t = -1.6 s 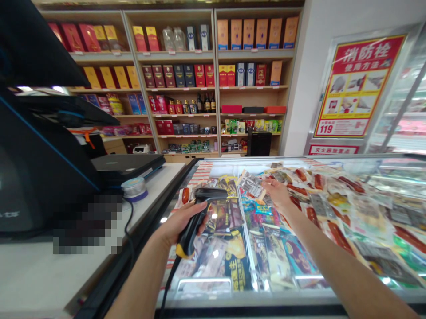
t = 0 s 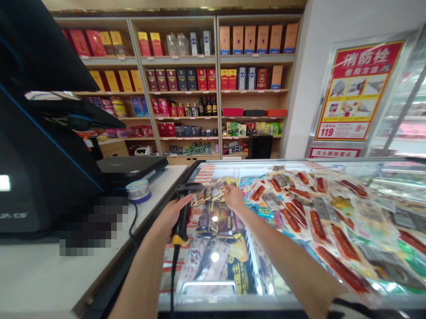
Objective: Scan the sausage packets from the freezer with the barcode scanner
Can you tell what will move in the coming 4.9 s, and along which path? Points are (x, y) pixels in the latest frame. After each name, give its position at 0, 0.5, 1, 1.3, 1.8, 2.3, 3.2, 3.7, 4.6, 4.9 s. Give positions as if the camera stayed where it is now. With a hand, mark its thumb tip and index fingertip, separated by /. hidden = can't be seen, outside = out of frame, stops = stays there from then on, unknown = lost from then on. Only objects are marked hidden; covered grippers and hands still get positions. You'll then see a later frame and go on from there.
black and yellow barcode scanner: (184, 210) (193, 213) (197, 217) (198, 217) (208, 221) (204, 217) stops
red sausage packet: (258, 192) (258, 194) (258, 196) (258, 198) (268, 183) (260, 184) (258, 183) (241, 198) (240, 206) (237, 214)
left hand: (193, 196)/(193, 207) (204, 199)/(203, 208) (209, 202)/(208, 211) (210, 204)/(209, 213) (215, 208)/(216, 216) (212, 201)/(216, 212) (209, 199)/(218, 207) stops
right hand: (227, 191)/(223, 190) (250, 186)/(247, 178) (257, 200)/(256, 189) (258, 205)/(258, 193) (268, 184)/(272, 179) (261, 190)/(262, 182) (260, 188)/(261, 182) (252, 202)/(251, 204) (248, 208)/(250, 208) (247, 219)/(248, 216)

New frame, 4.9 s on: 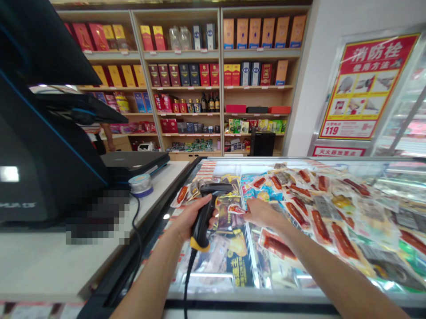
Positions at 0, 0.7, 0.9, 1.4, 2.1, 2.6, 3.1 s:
red sausage packet: (236, 210) (226, 213) (227, 212) (258, 186) (257, 190) stops
left hand: (210, 196)/(219, 204) (206, 192)/(215, 196) (205, 191)/(214, 196) (217, 199)/(226, 207) (218, 201)/(223, 215) (222, 202)/(222, 214) (224, 205)/(223, 215)
right hand: (247, 215)/(248, 212) (228, 210)/(222, 206) (229, 207)/(222, 203) (261, 185)/(258, 182) (259, 188)/(255, 183) stops

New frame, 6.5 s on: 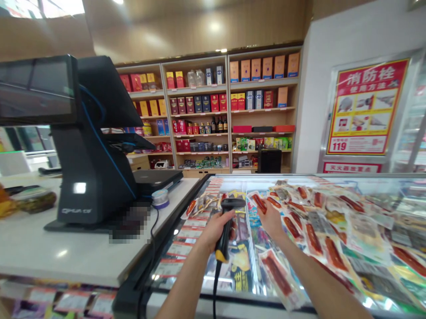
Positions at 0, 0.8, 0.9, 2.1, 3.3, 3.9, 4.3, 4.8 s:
black and yellow barcode scanner: (226, 226) (232, 216) (233, 216) (192, 241) (212, 227) (220, 224) (223, 225) (184, 227)
red sausage packet: (260, 204) (263, 203) (263, 203) (216, 212) stops
red sausage packet: (274, 202) (274, 202) (274, 202) hidden (256, 205) (258, 203) (259, 204) (243, 204)
left hand: (234, 210)/(233, 219) (239, 202)/(239, 211) (240, 202)/(240, 212) (199, 223)/(200, 228) (221, 212)/(219, 219) (227, 210)/(228, 220) (232, 210)/(232, 219) (193, 211)/(193, 219)
right hand: (260, 207)/(260, 201) (263, 207)/(265, 200) (264, 207)/(266, 200) (249, 241)/(251, 232) (255, 209)/(255, 196) (258, 209)/(258, 196) (258, 208)/(260, 195) (242, 205)/(244, 203)

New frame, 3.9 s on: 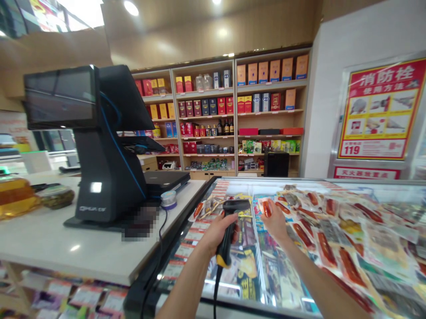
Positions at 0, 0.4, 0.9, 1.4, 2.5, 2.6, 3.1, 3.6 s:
black and yellow barcode scanner: (229, 229) (231, 230) (192, 229) (197, 237) (225, 226) (222, 220) (224, 207) (224, 212)
red sausage packet: (266, 208) (267, 209) (250, 208) (231, 210) hidden hidden hidden hidden
clear packet of grey snack pieces: hidden hidden (284, 237) (284, 237) (261, 199) (256, 196) (254, 191) (251, 193)
left hand: (236, 214)/(237, 224) (241, 215)/(241, 224) (202, 214)/(201, 222) (204, 221)/(204, 229) (229, 213)/(229, 216) (229, 207)/(230, 212) (230, 195)/(232, 202) (232, 201)/(232, 207)
right hand: (266, 214)/(266, 201) (266, 213)/(268, 200) (250, 210)/(251, 207) (236, 207)/(235, 206) (259, 206)/(263, 197) (258, 202)/(261, 196) (255, 201)/(259, 192) (254, 202)/(255, 194)

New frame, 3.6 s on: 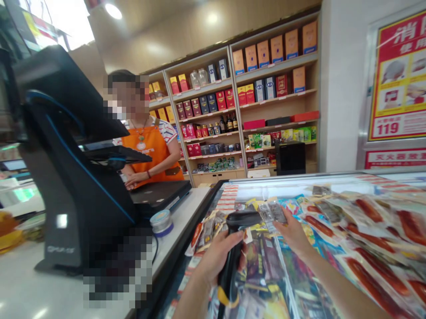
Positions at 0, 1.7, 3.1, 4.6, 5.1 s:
black and yellow barcode scanner: (233, 251) (221, 247) (231, 254) (234, 261) (235, 262)
clear packet of grey snack pieces: (272, 213) (247, 220) hidden hidden hidden
red sausage packet: (319, 226) (319, 226) (292, 212) stops
left hand: (243, 231)/(244, 239) (229, 228)/(232, 239) (237, 235)/(240, 243) (247, 245)/(249, 258) (248, 245)/(250, 260)
right hand: (275, 220)/(274, 205) (251, 220)/(254, 209) (292, 216)/(290, 203) (292, 215)/(293, 200) (292, 215)/(292, 198)

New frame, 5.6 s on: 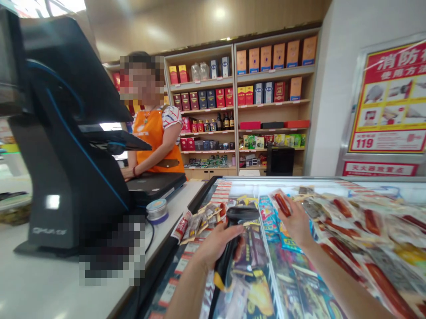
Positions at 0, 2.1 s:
red sausage packet: (282, 205) (293, 210)
left hand: (243, 228)/(244, 238) (234, 224)/(237, 231)
right hand: (281, 209)/(283, 196) (278, 206)/(284, 207)

